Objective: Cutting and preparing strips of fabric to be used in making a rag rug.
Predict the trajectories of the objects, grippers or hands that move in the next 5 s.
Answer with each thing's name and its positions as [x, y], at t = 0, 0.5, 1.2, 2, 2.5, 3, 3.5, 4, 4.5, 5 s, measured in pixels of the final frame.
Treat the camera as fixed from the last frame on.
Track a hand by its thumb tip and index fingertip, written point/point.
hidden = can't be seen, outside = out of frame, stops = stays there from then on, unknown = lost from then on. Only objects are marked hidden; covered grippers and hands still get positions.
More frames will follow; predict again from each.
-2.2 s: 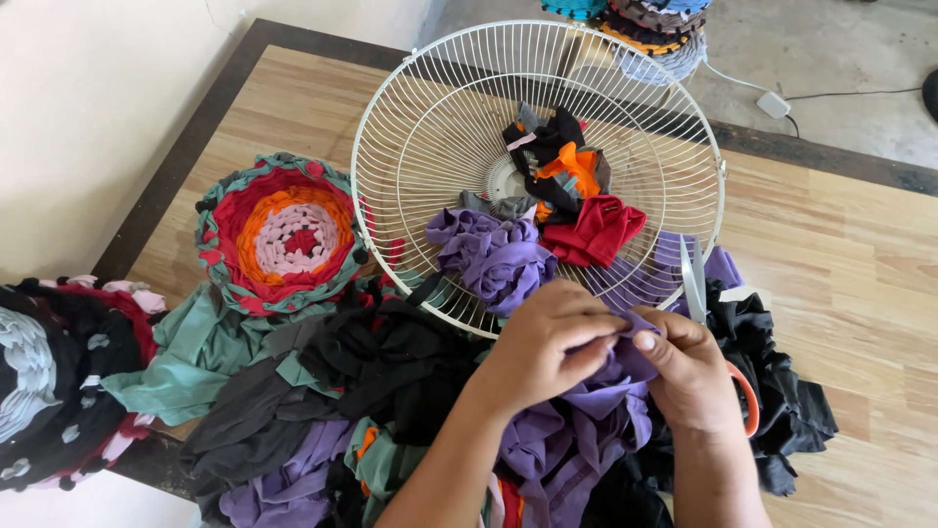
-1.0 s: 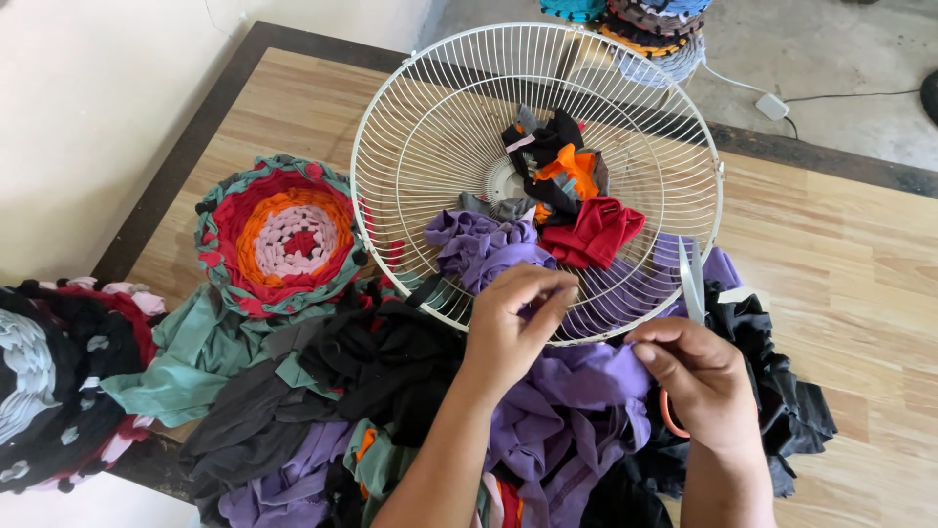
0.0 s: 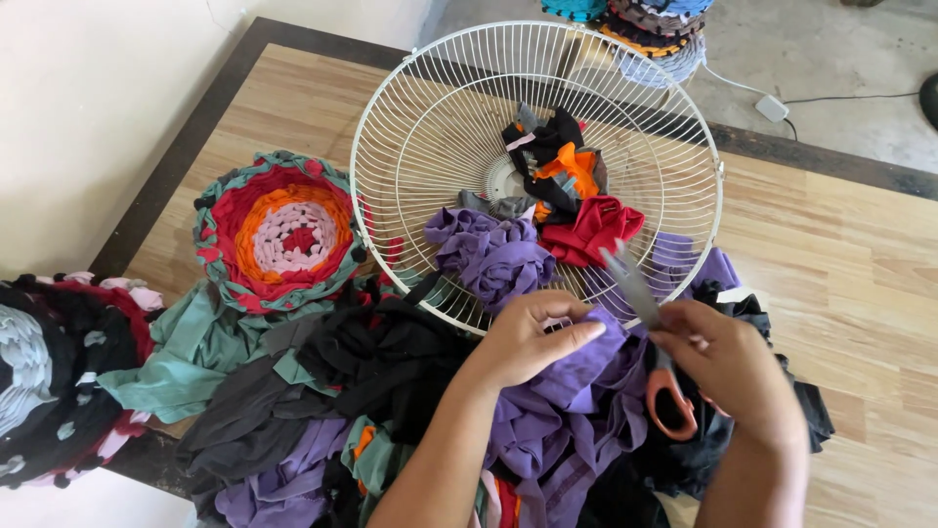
orange-handled scissors: [657, 331] [573, 325] [579, 309] [599, 344] [604, 340] [608, 345] [610, 339] [621, 345] stops
purple fabric strip: [580, 361] [545, 324] [553, 323] [530, 341] stops
left hand: [596, 331]/[601, 326] [549, 273]/[556, 269] [548, 277]/[555, 273] [541, 303]/[541, 294] [544, 306]/[546, 298] [539, 313]/[540, 296] [539, 309]/[542, 293] [539, 305]/[542, 290] [542, 303]/[539, 293] [544, 307]/[548, 293]
right hand: [652, 338]/[655, 316] [611, 354]/[624, 316] [589, 341]/[602, 286] [631, 407]/[622, 326] [633, 400]/[624, 325] [634, 409]/[621, 328] [634, 396]/[626, 326] [642, 393]/[634, 332] [642, 393]/[632, 335] [641, 385]/[627, 336]

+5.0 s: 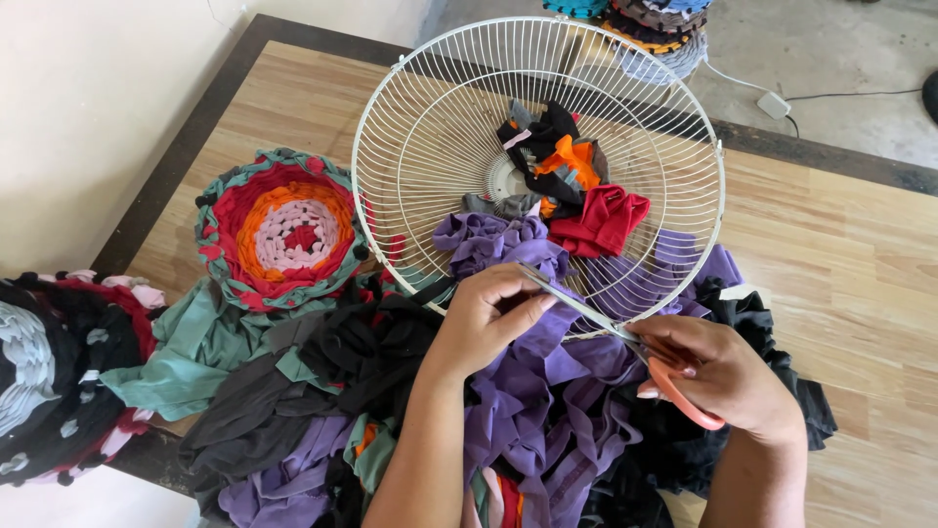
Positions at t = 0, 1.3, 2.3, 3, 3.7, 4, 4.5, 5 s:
orange-handled scissors: [627, 337] [672, 277] [699, 275] [719, 282] [714, 285] [698, 282] [581, 307] [582, 310]
purple fabric strip: [541, 337] [587, 358] [593, 363] [608, 358] [608, 357] [603, 355] [520, 326] [522, 330]
left hand: [549, 303]/[553, 290] [604, 321]/[612, 305] [606, 335]/[615, 320] [616, 334]/[610, 320] [618, 336]/[612, 319] [607, 334]/[603, 321] [523, 276]/[528, 265] [531, 278]/[535, 274]
right hand: [646, 382]/[632, 333] [627, 338]/[648, 275] [625, 336]/[668, 284] [633, 336]/[683, 282] [630, 337]/[680, 285] [621, 343]/[669, 287] [570, 383]/[591, 298] [570, 385]/[587, 299]

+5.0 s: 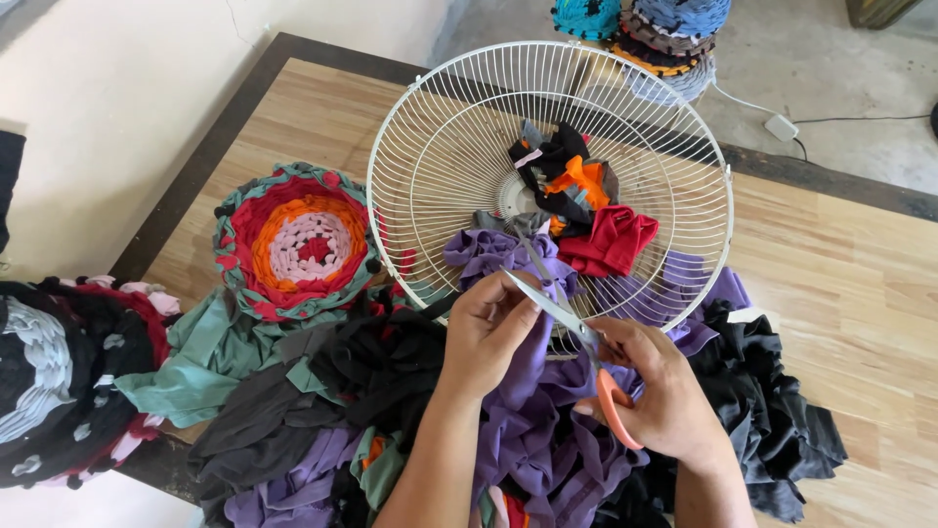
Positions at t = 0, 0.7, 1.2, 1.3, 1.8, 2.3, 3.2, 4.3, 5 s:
orange-handled scissors: [589, 336] [589, 338] [593, 339] [594, 339] [641, 302] [627, 282] stops
purple fabric strip: [528, 352] [529, 354] [533, 359] [532, 359] [535, 335] [542, 333] [607, 365] [611, 376] [602, 374]
left hand: [538, 300]/[542, 297] [539, 299]/[543, 294] [545, 306]/[549, 303] [544, 304]/[548, 301] [539, 297]/[542, 291] [555, 309]/[562, 310] [598, 349]/[597, 335] [629, 372]/[611, 329] [611, 340]/[605, 322]
right hand: [574, 409]/[593, 322] [574, 411]/[595, 328] [579, 403]/[598, 326] [578, 403]/[598, 327] [631, 358]/[645, 297] [656, 328]/[667, 302] [624, 364]/[609, 335] [644, 333]/[649, 323] [621, 350]/[637, 341]

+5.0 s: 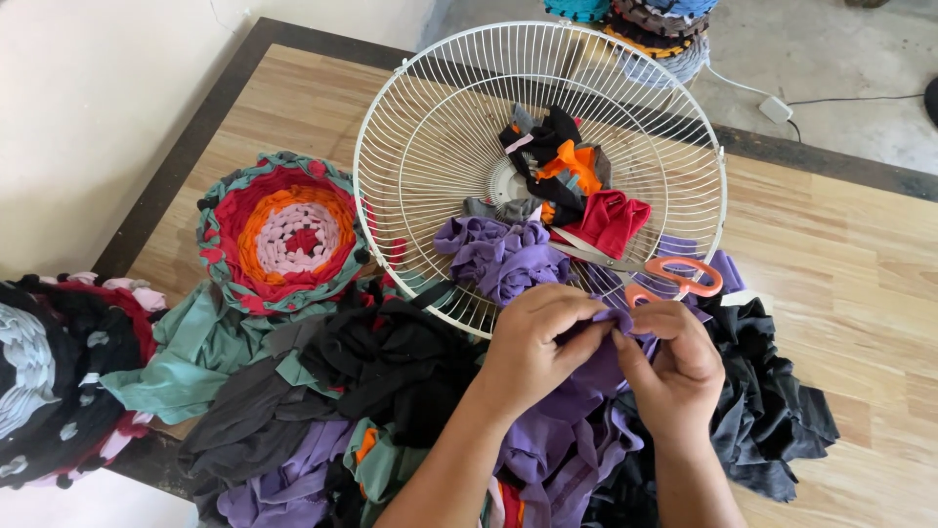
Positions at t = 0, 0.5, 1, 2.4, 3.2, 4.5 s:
left hand: [606, 328]/[599, 310] [608, 341]/[601, 308] [593, 317]/[596, 303] [604, 326]/[598, 318] [621, 351]/[610, 337] [605, 334]/[598, 318]
right hand: [616, 338]/[632, 329] [617, 339]/[625, 319] [614, 342]/[607, 327] [618, 333]/[623, 313] [640, 329]/[645, 309] [623, 337]/[629, 317]

